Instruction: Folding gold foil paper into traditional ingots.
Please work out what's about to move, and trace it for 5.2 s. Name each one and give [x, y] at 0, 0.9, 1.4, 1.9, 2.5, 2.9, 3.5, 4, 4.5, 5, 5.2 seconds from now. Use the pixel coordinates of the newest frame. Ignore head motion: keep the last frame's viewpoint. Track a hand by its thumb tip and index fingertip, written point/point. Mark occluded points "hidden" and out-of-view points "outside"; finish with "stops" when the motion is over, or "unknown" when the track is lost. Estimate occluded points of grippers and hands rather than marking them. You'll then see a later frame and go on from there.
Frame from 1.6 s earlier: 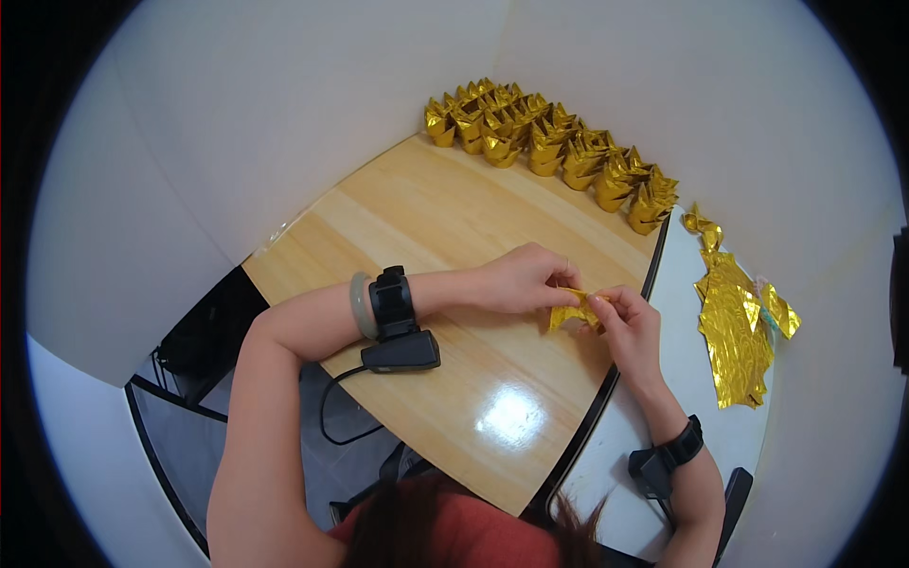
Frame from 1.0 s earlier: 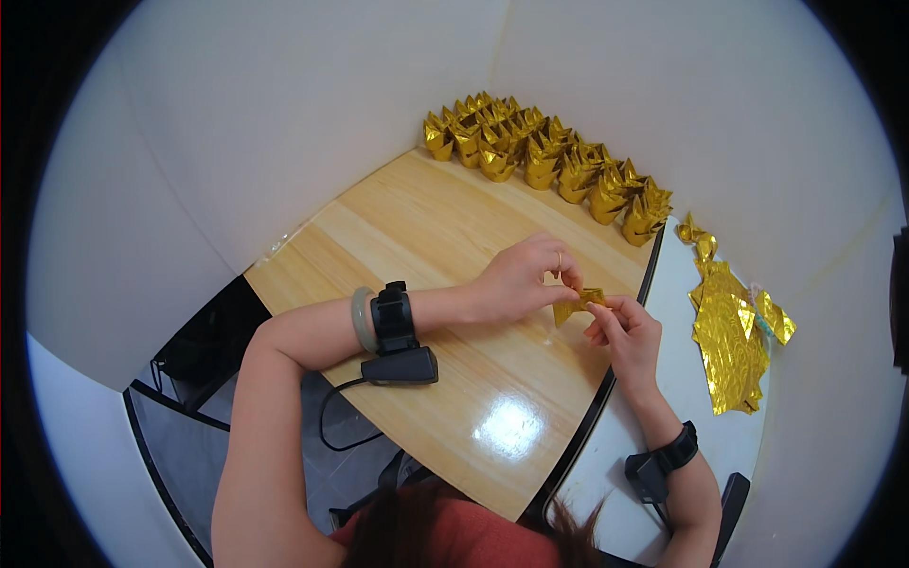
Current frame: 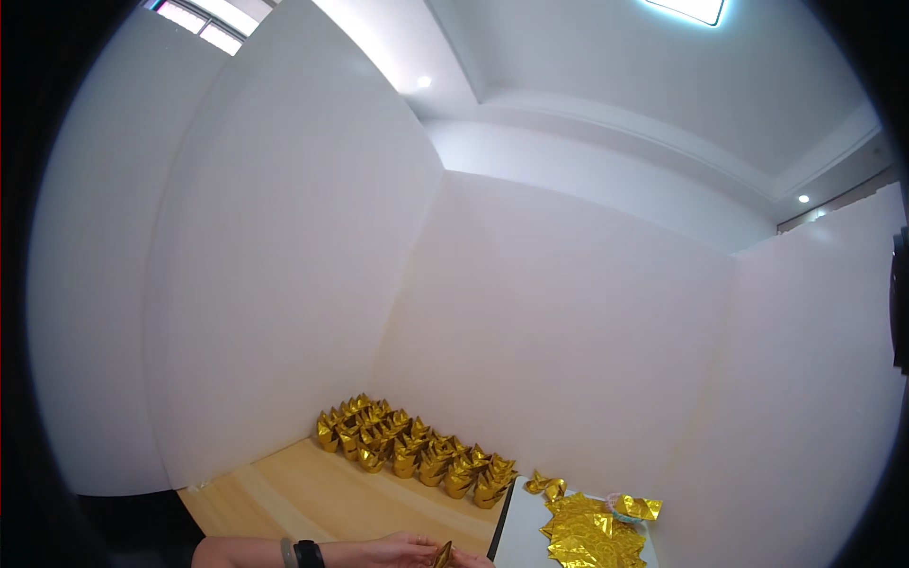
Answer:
gold foil paper ingot: [445, 555] [458, 549] [453, 547] outside outside [404, 499] [388, 477] [395, 478] stops
gold foil paper piece: hidden hidden hidden hidden hidden hidden hidden hidden [599, 549] [599, 539] [584, 527]
left hand: [431, 564]/[451, 559] [437, 538]/[446, 535] [435, 549]/[442, 539] outside outside [391, 497]/[394, 495] [349, 460]/[353, 461] [387, 480]/[376, 477] [378, 477]/[371, 476] [484, 500]/[487, 498] outside
right hand: [455, 552]/[435, 548] [468, 539]/[454, 543] [469, 544]/[453, 538] [448, 565]/[440, 567] outside [486, 549]/[488, 536] [522, 535]/[527, 529] [570, 527]/[577, 527] [580, 559]/[596, 543] [593, 543]/[594, 542] [599, 509]/[600, 505]

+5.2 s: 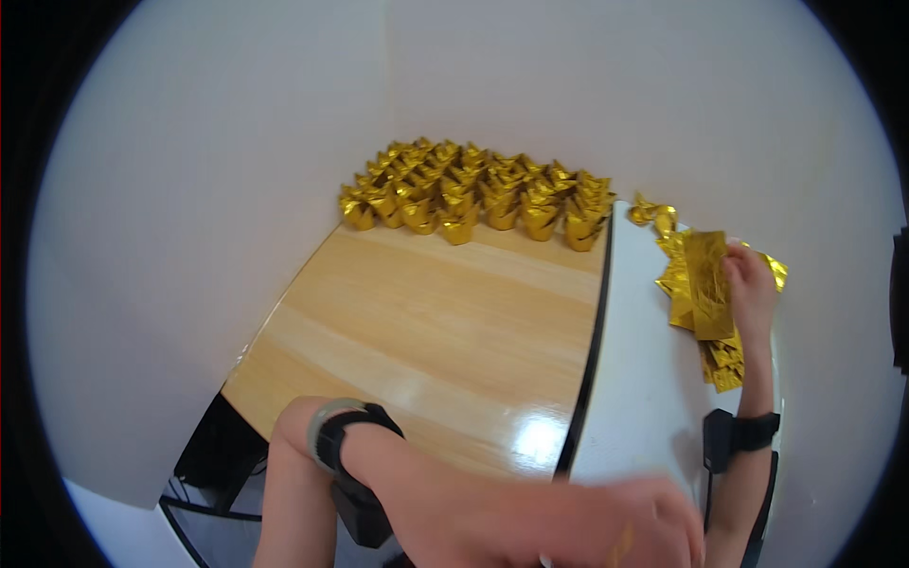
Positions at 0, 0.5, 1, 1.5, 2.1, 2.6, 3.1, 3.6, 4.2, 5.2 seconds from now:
gold foil paper piece: [709, 285] [623, 277] [595, 292] [543, 328] [544, 327] [546, 322] [542, 323] [542, 317] [531, 334] [519, 349]
right hand: [727, 262]/[727, 255] [661, 263]/[648, 246] [641, 279]/[630, 257] [590, 340]/[597, 299] [587, 355]/[574, 337] [573, 333]/[575, 322] [584, 346]/[561, 331] [537, 409]/[519, 364] [587, 329]/[571, 303] [585, 357]/[557, 346]

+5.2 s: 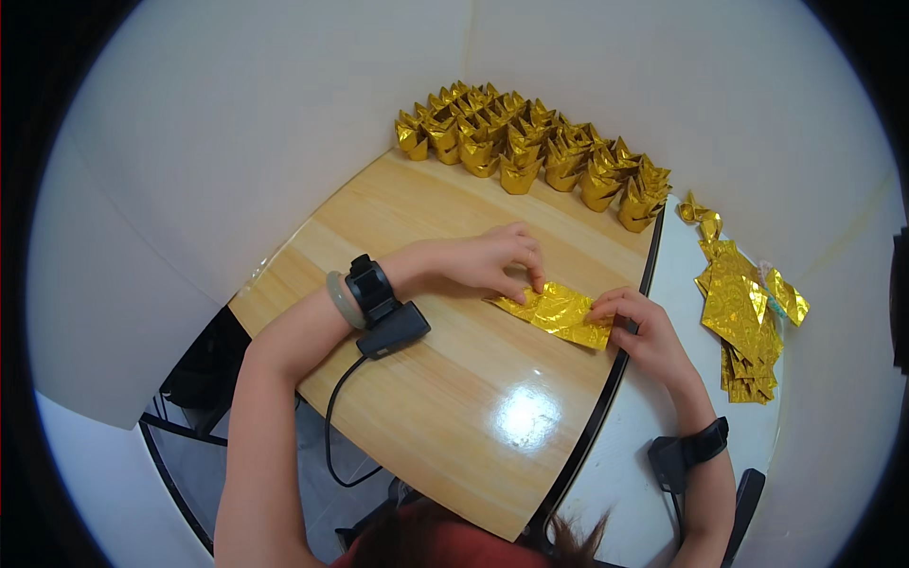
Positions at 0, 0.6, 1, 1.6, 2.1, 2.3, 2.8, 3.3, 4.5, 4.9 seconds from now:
gold foil paper piece: [557, 312] [547, 309] [551, 309] [562, 297] [565, 293] [566, 293] [551, 334] [566, 332] [562, 318] [568, 345]
left hand: [519, 303]/[533, 292] [516, 311]/[535, 296] [525, 306]/[537, 288] [528, 304]/[536, 290] [526, 298]/[552, 286] [524, 299]/[550, 279] [515, 362]/[534, 323] [530, 366]/[532, 336] [534, 319]/[546, 307] [533, 326]/[553, 329]
right hand: [618, 335]/[596, 318] [579, 304]/[598, 297] [587, 316]/[599, 297] [613, 309]/[603, 303] [585, 362]/[605, 290] [589, 360]/[612, 291] [577, 359]/[586, 324] [568, 360]/[573, 335] [601, 310]/[612, 297] [593, 379]/[590, 337]

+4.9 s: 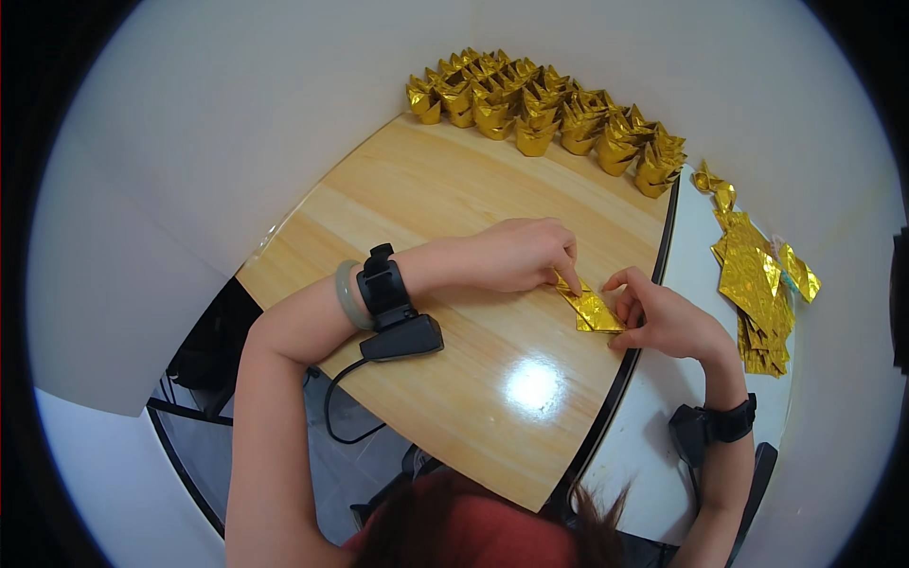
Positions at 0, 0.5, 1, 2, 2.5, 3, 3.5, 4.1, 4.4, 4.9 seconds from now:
gold foil paper piece: [589, 308] [581, 303] [572, 289] [575, 285] [578, 283] [578, 282] [568, 282] [579, 307] [579, 304] [599, 269]
left hand: [555, 289]/[574, 292] [570, 291]/[576, 282] [573, 277]/[571, 268] [572, 269]/[563, 263] [573, 266]/[565, 260] [566, 289]/[568, 266] [563, 271]/[567, 265] [571, 295]/[577, 286] [569, 295]/[580, 284] [581, 266]/[588, 255]
right hand: [615, 343]/[611, 300] [599, 306]/[601, 299] [590, 279]/[601, 278] [592, 281]/[607, 269] [604, 305]/[606, 266] [603, 295]/[604, 268] [589, 291]/[593, 279] [596, 273]/[606, 265] [591, 316]/[606, 295] [604, 290]/[609, 255]

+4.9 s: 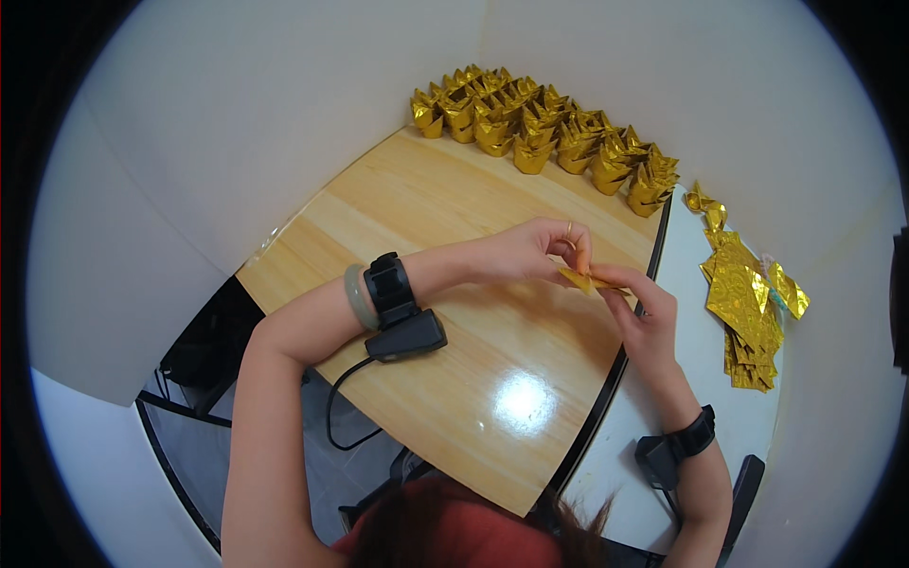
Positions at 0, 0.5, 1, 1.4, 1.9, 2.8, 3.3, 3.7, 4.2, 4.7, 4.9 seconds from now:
gold foil paper piece: [588, 283] [574, 305] [575, 312] [575, 312] [570, 320] stops
left hand: [570, 279]/[578, 269] [547, 295]/[560, 294] [555, 299]/[568, 300] [555, 304]/[571, 298] [569, 310]/[566, 298] [558, 315]/[560, 302] [552, 324]/[560, 304] [551, 318]/[558, 306] [552, 313]/[564, 304] [558, 316]/[565, 305] [557, 318]/[564, 301]
right hand: [592, 302]/[598, 268] [593, 321]/[577, 302] [609, 335]/[595, 322] [597, 316]/[595, 300] [587, 313]/[590, 301] [584, 334]/[592, 309] [601, 331]/[595, 315] [604, 331]/[593, 318] [599, 334]/[587, 316] [592, 327]/[586, 315] [584, 321]/[589, 303]

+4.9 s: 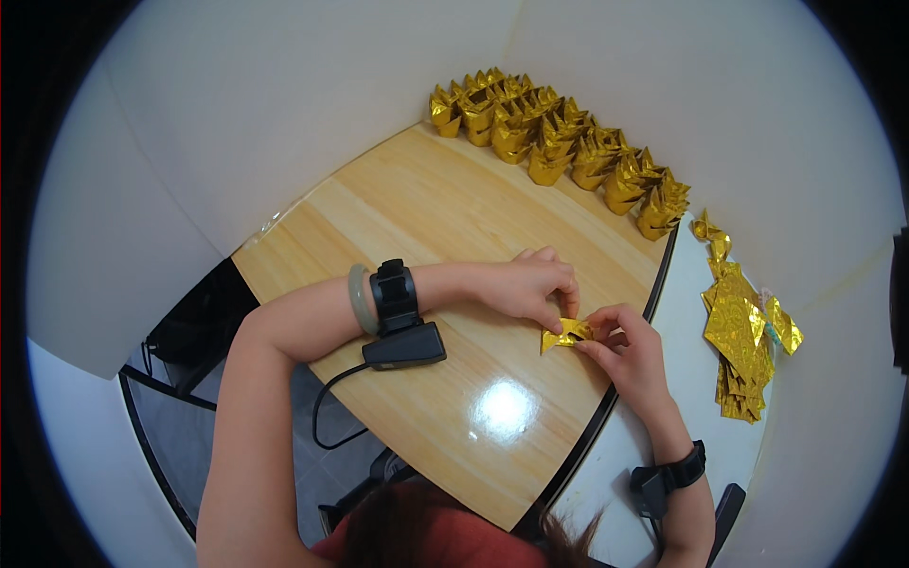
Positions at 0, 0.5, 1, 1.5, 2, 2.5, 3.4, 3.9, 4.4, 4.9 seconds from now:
gold foil paper piece: [565, 334] [587, 324] [594, 318] [601, 302] [607, 309] [617, 354] [581, 342] [558, 164] [547, 152] [549, 151]
left hand: [558, 336]/[565, 319] [590, 316]/[592, 309] [587, 315]/[589, 305] [591, 283]/[598, 280] [590, 284]/[599, 285] [598, 340]/[623, 316] [555, 337]/[563, 329] [542, 165]/[545, 160] [528, 144]/[533, 141] [535, 137]/[540, 138]
right hand: [585, 341]/[591, 324] [603, 318]/[607, 325] [601, 316]/[611, 317] [625, 301]/[605, 287] [637, 299]/[616, 302] [605, 322]/[590, 310] [602, 359]/[609, 341] [640, 312]/[646, 299] [621, 319]/[627, 305] [621, 319]/[626, 307]

